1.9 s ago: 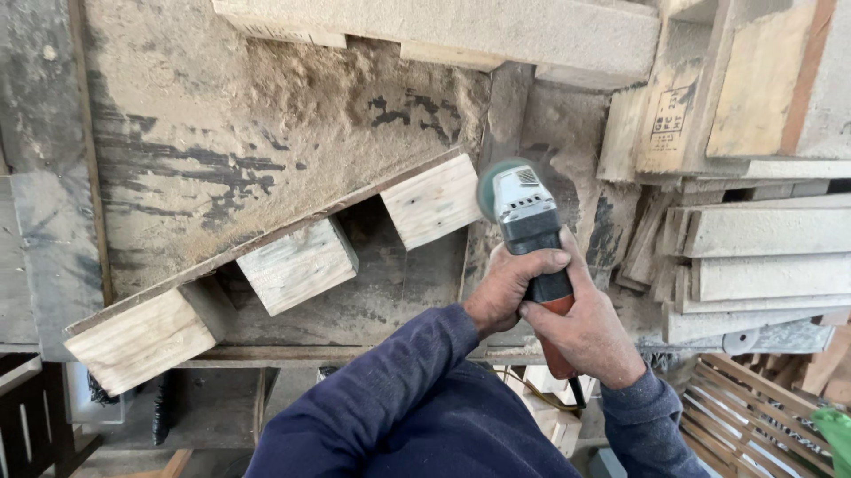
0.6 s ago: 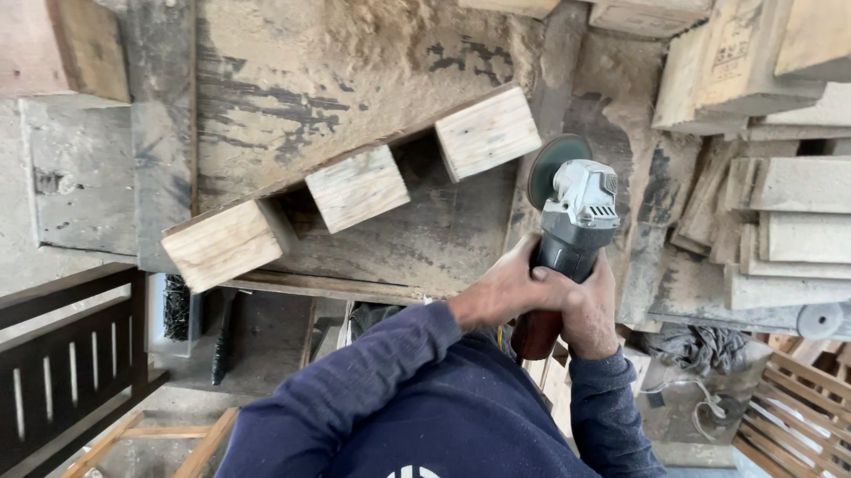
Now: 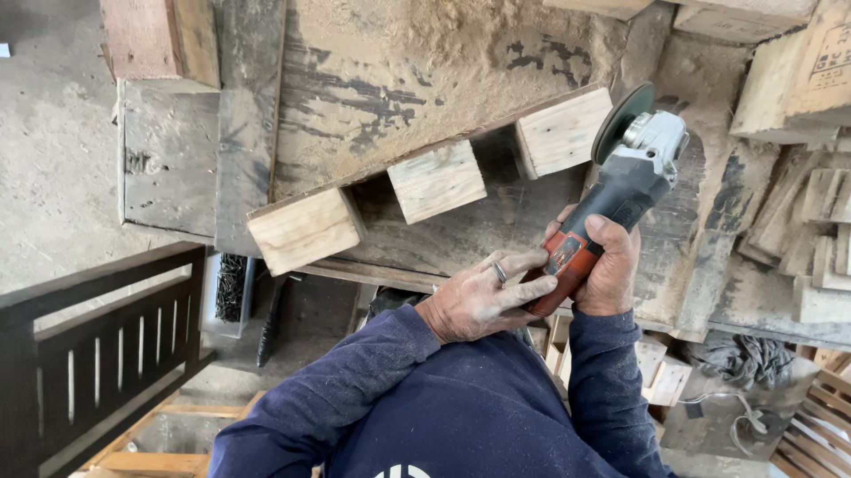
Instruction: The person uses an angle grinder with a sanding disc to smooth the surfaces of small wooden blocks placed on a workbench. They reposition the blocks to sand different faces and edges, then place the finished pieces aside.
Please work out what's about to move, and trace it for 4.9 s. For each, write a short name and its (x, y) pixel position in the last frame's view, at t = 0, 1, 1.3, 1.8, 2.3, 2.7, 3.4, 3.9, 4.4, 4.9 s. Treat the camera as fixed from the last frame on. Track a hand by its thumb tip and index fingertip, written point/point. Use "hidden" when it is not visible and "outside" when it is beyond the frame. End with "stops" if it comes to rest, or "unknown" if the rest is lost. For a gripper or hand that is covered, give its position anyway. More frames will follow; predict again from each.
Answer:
red and gray angle grinder: (612, 206) (515, 274) (508, 261) (518, 287) (549, 288) (586, 286) (614, 284) (612, 273) (590, 294) (601, 297)
wooden plank with three blocks: (435, 179) (435, 179) (432, 171) (438, 184) (431, 146) (304, 45) (406, 163) (425, 168) (441, 115) (388, 180)
left hand: (530, 323)/(557, 282) (422, 286)/(405, 289) (422, 144)/(415, 130) (486, 143)/(466, 131) (465, 76)/(458, 75) outside (395, 203)/(371, 193) (445, 217)/(438, 123) (457, 160)/(440, 65) (413, 222)/(391, 133)
right hand: (596, 221)/(579, 203) (492, 293)/(516, 262) (485, 279)/(510, 259) (493, 301)/(519, 274) (526, 302)/(542, 282) (563, 300)/(579, 274) (593, 299)/(607, 269) (589, 291)/(606, 259) (569, 309)/(584, 283) (582, 308)/(595, 282)

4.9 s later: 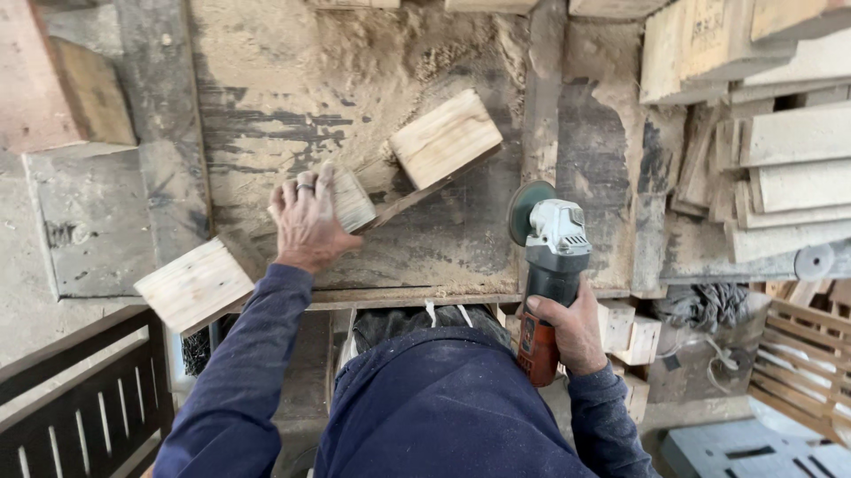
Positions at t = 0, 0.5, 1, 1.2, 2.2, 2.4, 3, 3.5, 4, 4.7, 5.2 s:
red and gray angle grinder: (551, 281) (532, 281) (507, 286) (510, 291) (541, 267) (509, 259) (399, 269) (386, 244) (430, 249) (574, 261) (572, 251)
wooden plank with three blocks: (332, 206) (355, 134) (369, 147) (366, 167) (360, 139) (361, 142) (361, 142) (356, 141) (346, 190) (352, 190) (364, 200)
left hand: (364, 242)/(325, 160) (389, 179)/(360, 82) (393, 186)/(366, 103) (394, 202)/(359, 124) (415, 185)/(371, 131) (462, 274)/(449, 258) (398, 313)/(383, 277) (280, 240)/(222, 167) (283, 300)/(213, 228) (471, 163)/(445, 80) (488, 196)/(442, 124)
right hand: (534, 297)/(544, 268) (513, 302)/(523, 274) (491, 309)/(503, 282) (488, 310)/(499, 288) (522, 290)/(536, 253) (494, 287)/(500, 240) (413, 300)/(402, 252) (377, 280)/(387, 240) (423, 284)/(430, 243) (555, 280)/(568, 252) (557, 279)/(565, 242)

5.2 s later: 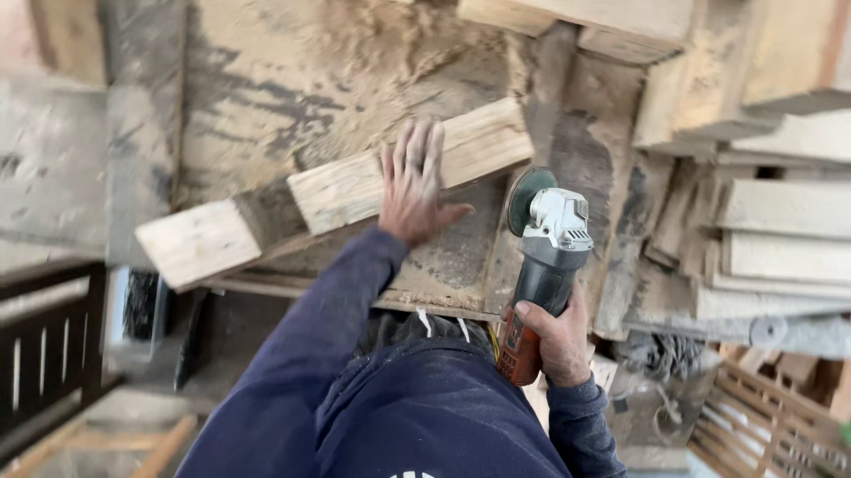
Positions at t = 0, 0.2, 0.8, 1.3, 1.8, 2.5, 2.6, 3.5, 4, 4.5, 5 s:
red and gray angle grinder: (543, 281) (500, 272) (369, 255) (305, 298) (296, 311) (207, 357) (209, 354) (313, 315) (360, 300) (403, 283) (445, 270)
left hand: (469, 211)/(435, 130) (462, 327)/(437, 275) (387, 367)/(381, 342) (323, 415)/(312, 385) (280, 409)/(261, 357) (216, 353)/(234, 335) (219, 353)/(236, 333) (328, 319)/(335, 303) (375, 305)/(380, 290) (422, 290)/(425, 273) (465, 274)/(466, 262)
right hand: (522, 307)/(537, 271) (486, 299)/(492, 261) (360, 279)/(369, 244) (295, 323)/(309, 292) (278, 350)/(299, 297) (210, 396)/(221, 321) (216, 394)/(226, 320) (315, 359)/(328, 291) (363, 344)/(374, 277) (409, 323)/(417, 264) (450, 309)/(459, 252)

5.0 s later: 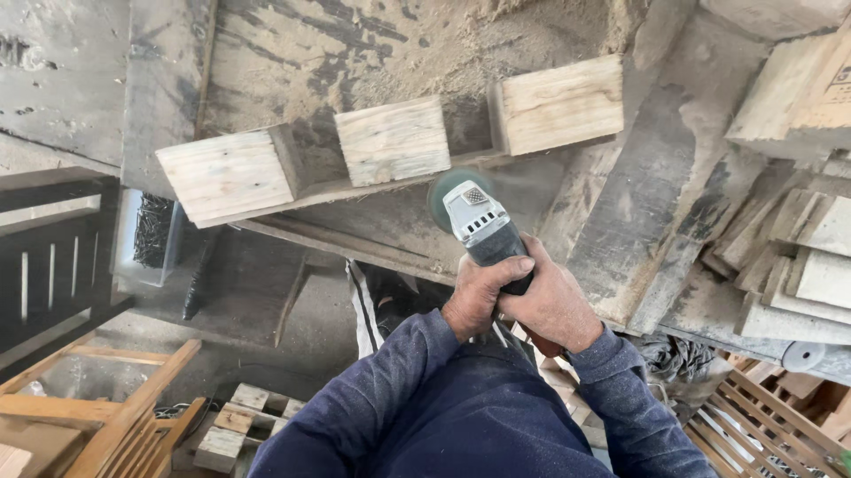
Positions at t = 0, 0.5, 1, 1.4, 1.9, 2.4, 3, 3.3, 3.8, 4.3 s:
red and gray angle grinder: (500, 252) (553, 240) (613, 228) (644, 221) (649, 249) (549, 242) (420, 281) (349, 309) (403, 358) (522, 356)
left hand: (525, 262)/(524, 248) (579, 255)/(575, 240) (642, 243)/(636, 227) (671, 236)/(667, 225) (609, 301)/(604, 257) (451, 320)/(475, 262) (355, 367)/(368, 313) (298, 400)/(298, 353) (336, 432)/(346, 411) (402, 405)/(440, 388)
right hand: (500, 297)/(517, 234) (548, 287)/(567, 227) (604, 268)/(625, 217) (635, 255)/(657, 208) (631, 258)/(641, 237) (539, 254)/(516, 242) (421, 289)/(389, 273) (344, 324)/(320, 307) (390, 374)/(379, 346) (505, 362)/(484, 331)

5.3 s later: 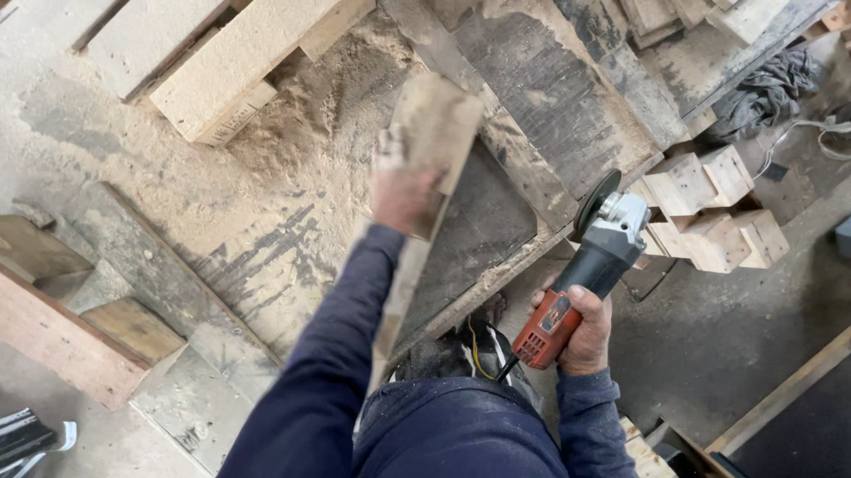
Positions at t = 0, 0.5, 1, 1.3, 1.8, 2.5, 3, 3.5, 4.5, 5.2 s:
red and gray angle grinder: (588, 272) (620, 285) (717, 341) (746, 366) (755, 356) (729, 356) (709, 362) (655, 363) (638, 344) (646, 340)
wooden plank with three blocks: (406, 272) (411, 282) (471, 224) (486, 205) (485, 223) (485, 223) (485, 223) (468, 219) stops
left hand: (444, 161)/(392, 122) (470, 169)/(396, 116) (582, 231)/(599, 143) (558, 274)/(617, 211) (676, 425)/(671, 345) (676, 436)/(672, 377) (646, 443)/(689, 421) (628, 234)/(597, 235) (624, 238)/(597, 242) (622, 233)/(597, 240)
right hand: (573, 285)/(552, 276) (609, 300)/(597, 282) (709, 357)/(674, 338) (738, 384)/(701, 366) (753, 376)/(723, 347) (736, 361)/(703, 342) (707, 363)/(678, 352) (653, 370)/(637, 348) (635, 354)/(623, 336) (645, 348)/(632, 329)

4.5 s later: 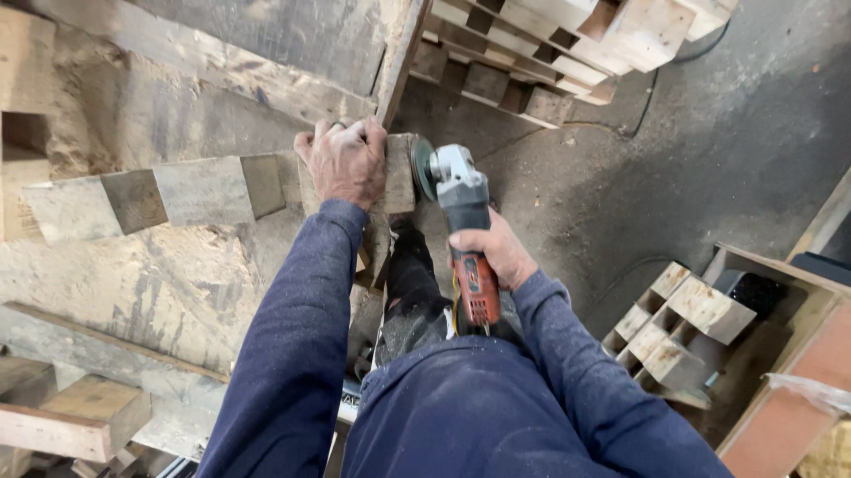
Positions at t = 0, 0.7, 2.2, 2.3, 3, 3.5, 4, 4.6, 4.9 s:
red and gray angle grinder: (467, 226) (466, 219) (467, 214) (467, 215) (468, 246) (464, 259) (466, 255) (471, 237) (471, 226)
right hand: (457, 241)/(457, 223) (456, 231)/(456, 213) (457, 225)/(456, 209) (459, 232)/(457, 215) (458, 260)/(456, 238) (455, 274)/(455, 253) (455, 271)/(457, 253) (462, 249)/(461, 238) (464, 244)/(463, 234)

